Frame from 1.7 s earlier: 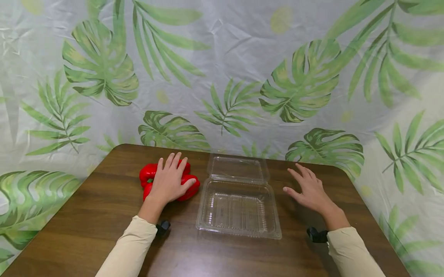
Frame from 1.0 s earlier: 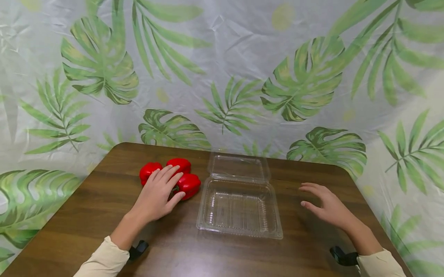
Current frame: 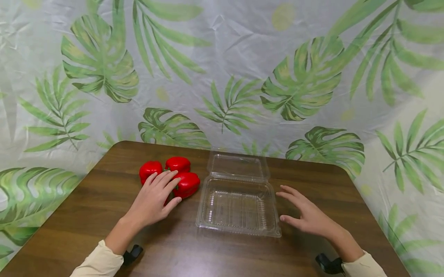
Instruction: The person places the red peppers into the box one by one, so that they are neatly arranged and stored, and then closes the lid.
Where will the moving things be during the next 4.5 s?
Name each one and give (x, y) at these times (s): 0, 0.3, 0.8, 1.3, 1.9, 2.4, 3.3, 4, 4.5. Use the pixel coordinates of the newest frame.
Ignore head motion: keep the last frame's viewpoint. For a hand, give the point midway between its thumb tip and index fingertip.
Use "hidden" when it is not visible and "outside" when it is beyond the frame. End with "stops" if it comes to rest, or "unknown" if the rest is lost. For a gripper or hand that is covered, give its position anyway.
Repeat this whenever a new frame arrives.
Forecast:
left hand: (184, 188) (183, 188) (177, 187) (165, 186) (165, 191) (157, 193) stops
right hand: (280, 203) (276, 208) stops

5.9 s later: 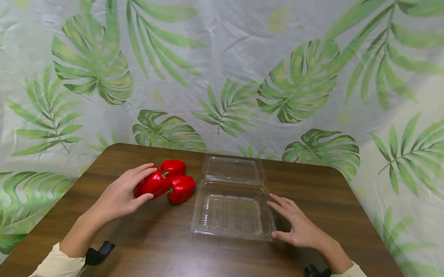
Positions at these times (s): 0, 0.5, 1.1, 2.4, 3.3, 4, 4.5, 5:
red bell pepper: (153, 185) (176, 178) (203, 187) (229, 201) (237, 203) (243, 200) (247, 200) (249, 200)
left hand: (159, 182) (187, 177) (210, 185) (235, 198) (242, 198) (247, 197) (252, 197) (253, 197)

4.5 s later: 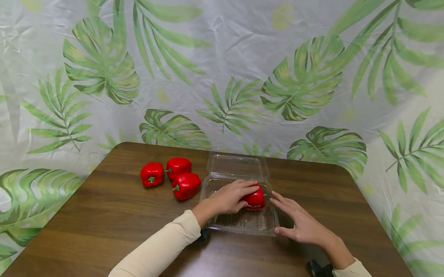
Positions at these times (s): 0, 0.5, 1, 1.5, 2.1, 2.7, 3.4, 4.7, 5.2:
left hand: (256, 195) (258, 195) (257, 195) (244, 185) (190, 163) (164, 161) (157, 171) (154, 176) (154, 177)

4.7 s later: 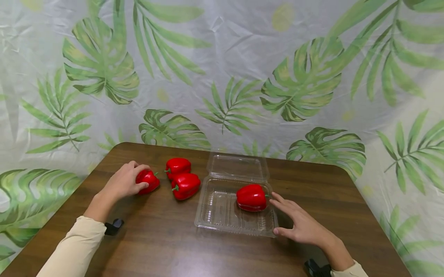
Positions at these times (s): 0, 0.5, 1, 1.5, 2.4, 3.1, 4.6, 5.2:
red bell pepper: (147, 182) (148, 181) (148, 182) (147, 182) (147, 186) (161, 188) (220, 190) (221, 192)
left hand: (153, 176) (153, 177) (154, 177) (152, 177) (152, 182) (166, 185) (226, 190) (228, 194)

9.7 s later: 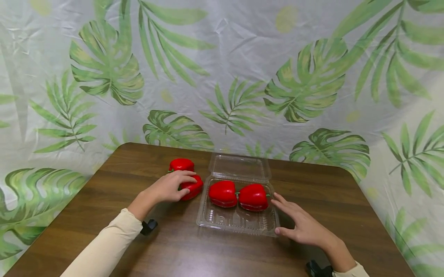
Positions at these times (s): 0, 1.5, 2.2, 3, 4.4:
red bell pepper: (190, 187) (183, 199) stops
left hand: (196, 185) (188, 195) stops

